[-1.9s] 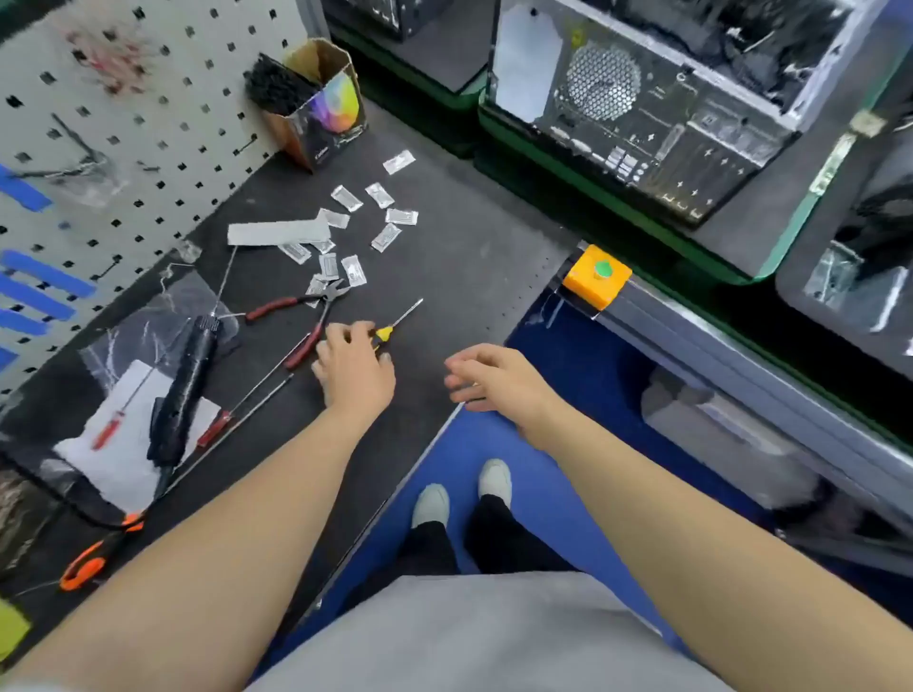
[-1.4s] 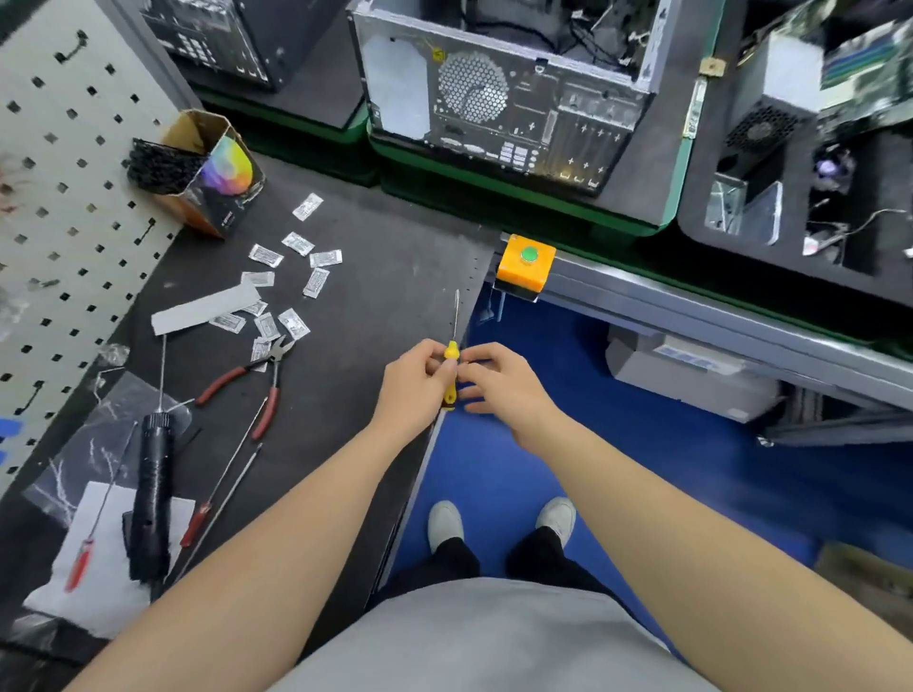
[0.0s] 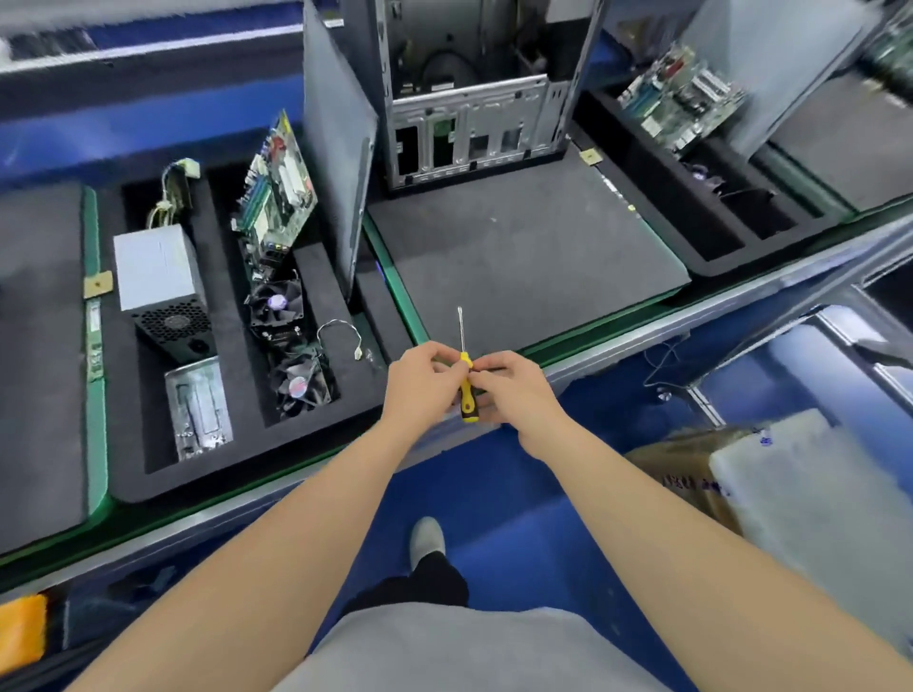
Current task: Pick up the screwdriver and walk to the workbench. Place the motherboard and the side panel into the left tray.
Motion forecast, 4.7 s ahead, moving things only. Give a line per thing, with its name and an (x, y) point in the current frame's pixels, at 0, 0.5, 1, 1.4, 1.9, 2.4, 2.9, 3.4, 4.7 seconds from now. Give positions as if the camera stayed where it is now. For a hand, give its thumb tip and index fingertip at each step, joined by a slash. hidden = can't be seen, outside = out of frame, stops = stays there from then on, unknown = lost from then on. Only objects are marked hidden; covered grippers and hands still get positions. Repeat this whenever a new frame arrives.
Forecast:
yellow and black screwdriver: (465, 377) (454, 307) (456, 294) (451, 303) (451, 303) (451, 303) (451, 303) (451, 303) (504, 162)
green motherboard: (277, 197) (277, 197) (277, 197) (277, 197) (276, 179) (264, 176) (216, 213) (208, 197) (234, 198)
dark gray side panel: (338, 143) (338, 143) (338, 143) (338, 143) (337, 128) (294, 110) (247, 112) (247, 127) (263, 158)
left hand: (462, 363)/(464, 361) (446, 299)/(455, 301) (449, 293)/(432, 291) (363, 229)/(341, 209) (323, 204)/(277, 174) (295, 195)/(275, 173) (196, 217)/(178, 194) (136, 184)/(105, 168) (468, 192)/(467, 208)
right hand: (471, 376)/(473, 368) (451, 310)/(455, 304) (474, 304)/(455, 292) (447, 242)/(430, 227) (345, 193)/(356, 148) (325, 196)/(318, 114) (289, 211)/(267, 114) (298, 231)/(264, 140) (527, 164)/(510, 146)

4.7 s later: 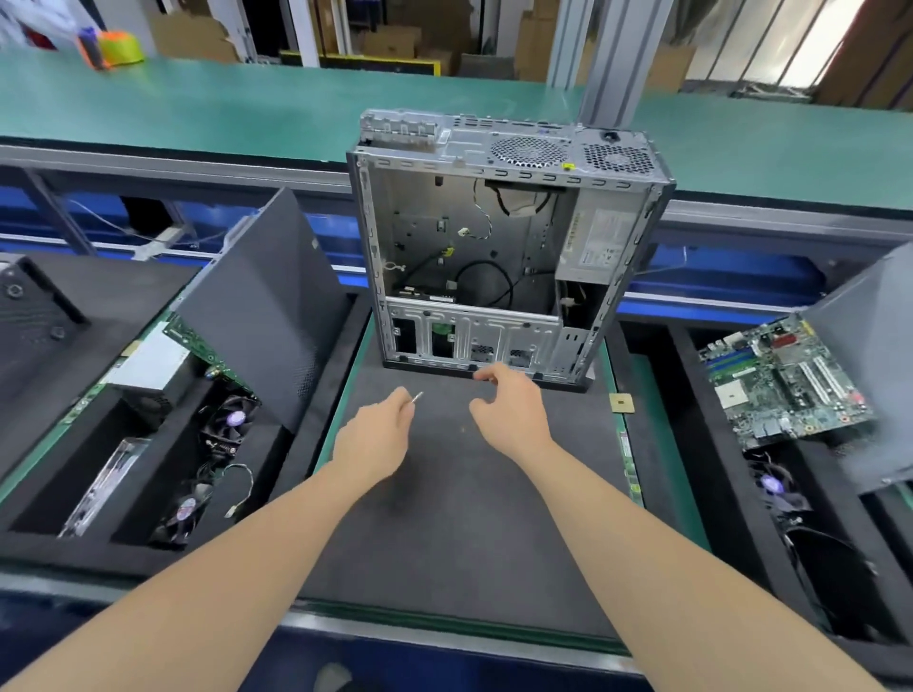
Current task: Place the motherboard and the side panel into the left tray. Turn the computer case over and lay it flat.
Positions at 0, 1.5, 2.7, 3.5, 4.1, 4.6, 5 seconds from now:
yellow and black screwdriver: (411, 402) (346, 323) (237, 405) (251, 384) (294, 377) (300, 366) (367, 305)
open computer case: (499, 254) (501, 266) (476, 358) (472, 370) (462, 413) stops
left hand: (407, 404)/(398, 419) (410, 337)/(418, 295) (428, 398)/(385, 373) (431, 378)/(377, 382) (439, 389)/(378, 406) (444, 374)/(383, 389) (394, 299)/(415, 334)
right hand: (482, 400)/(478, 374) (482, 334)/(501, 340) (427, 413)/(484, 426) (427, 395)/(486, 410) (437, 402)/(489, 421) (438, 385)/(489, 411) (440, 377)/(455, 367)

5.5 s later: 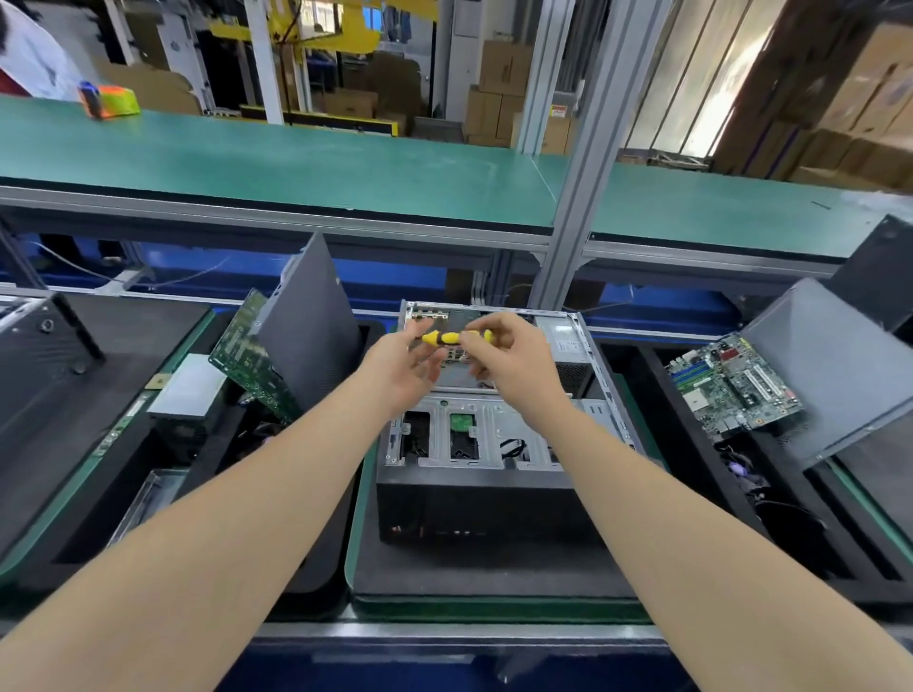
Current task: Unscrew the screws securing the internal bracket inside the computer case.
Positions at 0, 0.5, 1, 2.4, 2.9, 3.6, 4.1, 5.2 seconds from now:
yellow and black screwdriver: (449, 338) (478, 338) (489, 349) (477, 355) (484, 348) (493, 338) hidden (474, 344)
left hand: (427, 323)/(437, 325) (452, 385)/(468, 376) (438, 392)/(476, 382) (436, 384)/(467, 387) (447, 388)/(443, 397) (466, 393)/(471, 380) (479, 396)/(488, 394) (479, 401)/(473, 402)
right hand: (464, 337)/(469, 335) (471, 295)/(480, 305) (476, 320)/(487, 320) (463, 331)/(465, 333) (430, 322)/(446, 355) (480, 315)/(493, 339) (484, 297)/(463, 325) (460, 315)/(467, 332)

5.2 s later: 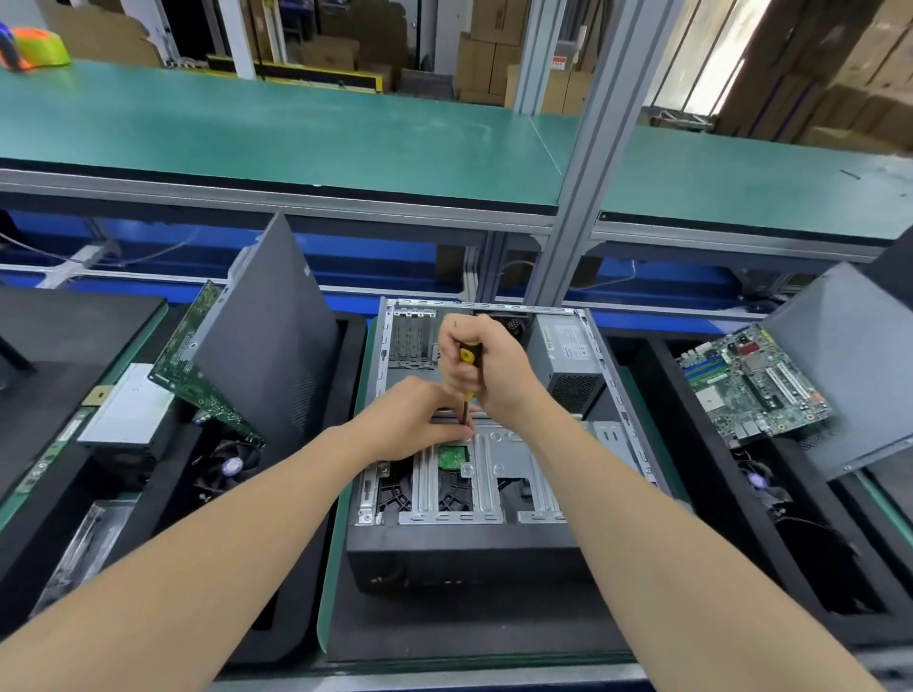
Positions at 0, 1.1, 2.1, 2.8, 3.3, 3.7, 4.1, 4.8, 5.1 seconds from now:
yellow and black screwdriver: (468, 371) (471, 365) (473, 363) (462, 350) (469, 362) (475, 372) (463, 370) (475, 368) (474, 369)
left hand: (473, 431)/(466, 431) (478, 435)/(467, 432) (476, 433)/(466, 426) (473, 428)/(459, 432) (473, 432)/(472, 430) (475, 432)/(470, 427) (476, 434)/(468, 429) (444, 422)/(463, 428) (477, 434)/(462, 432)
right hand: (450, 333)/(458, 357) (448, 332)/(464, 349) (459, 332)/(476, 352) (467, 319)/(440, 345) (449, 326)/(467, 359) (454, 333)/(483, 356) (455, 308)/(445, 352) (449, 332)/(480, 358) (448, 328)/(469, 358)

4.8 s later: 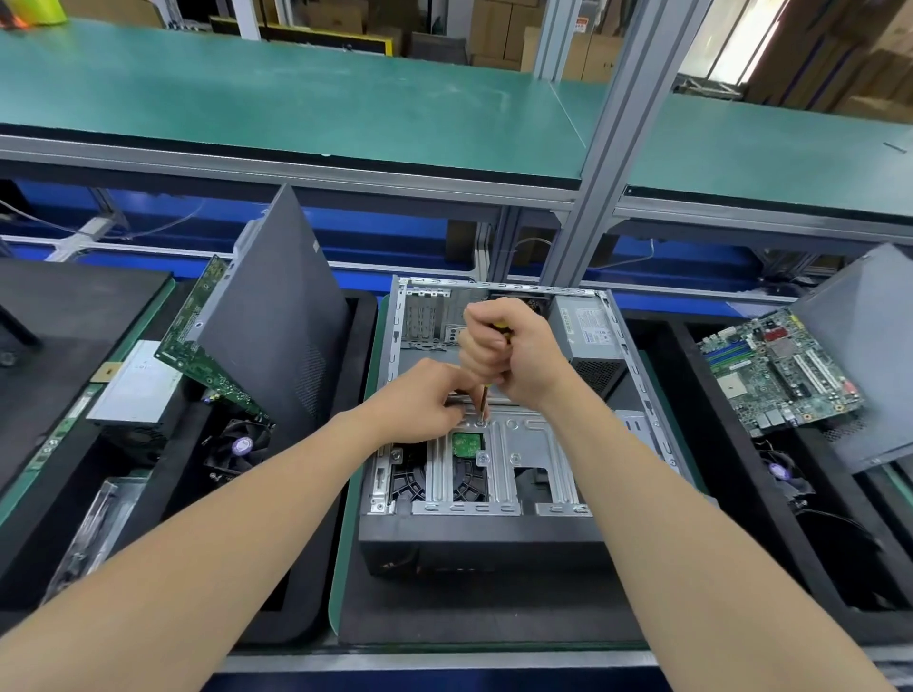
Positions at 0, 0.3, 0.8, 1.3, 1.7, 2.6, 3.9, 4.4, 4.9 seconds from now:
left hand: (459, 409)/(479, 415) (494, 422)/(478, 419) (474, 415)/(488, 424) (460, 416)/(476, 416) (492, 423)/(477, 420) (489, 420)/(474, 409) (456, 414)/(478, 412) (485, 423)/(477, 418) (477, 415)/(474, 426)
right hand: (468, 315)/(500, 344) (467, 311)/(489, 344) (493, 293)/(470, 344) (470, 299)/(497, 343) (475, 311)/(489, 338) (472, 303)/(490, 336) (466, 309)/(489, 342) (467, 312)/(502, 344) (498, 296)/(466, 330)

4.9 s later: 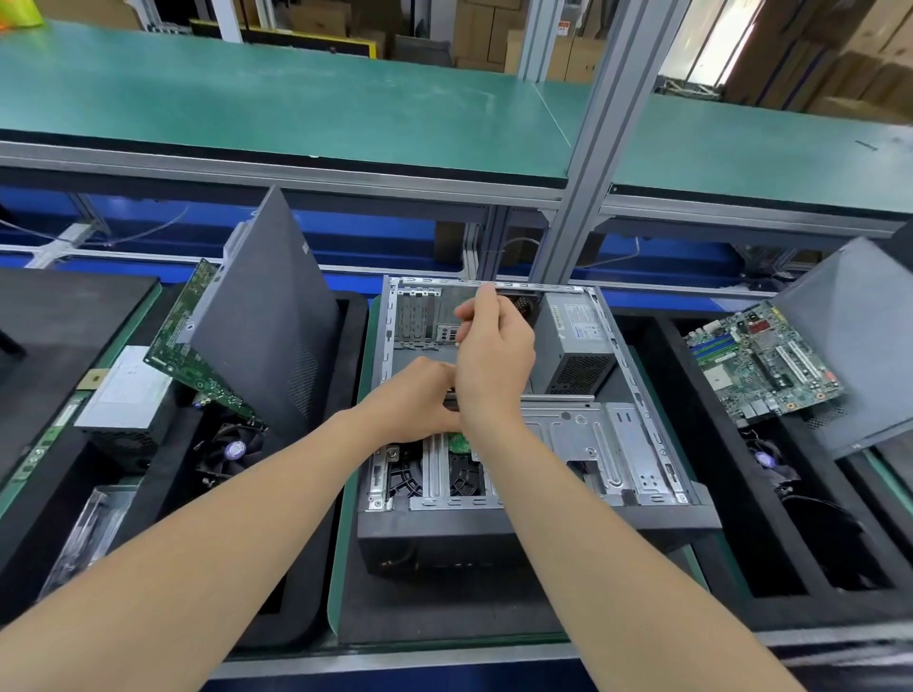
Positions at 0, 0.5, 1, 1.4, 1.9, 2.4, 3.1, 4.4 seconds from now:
yellow and black screwdriver: (486, 349) (484, 349) (478, 357) (473, 329) (489, 352) (488, 355) (477, 349) (481, 368)
left hand: (472, 410)/(469, 421) (452, 410)/(472, 406) (488, 416)/(474, 413) (469, 409)/(469, 419) (453, 406)/(473, 415) (488, 417)/(473, 414) (482, 415)/(469, 407) (449, 396)/(469, 412)
right hand: (490, 292)/(460, 326) (464, 305)/(482, 336) (459, 301)/(455, 320) (472, 300)/(459, 331) (467, 316)/(496, 333) (479, 305)/(467, 319) (451, 309)/(476, 338) (462, 288)/(495, 332)

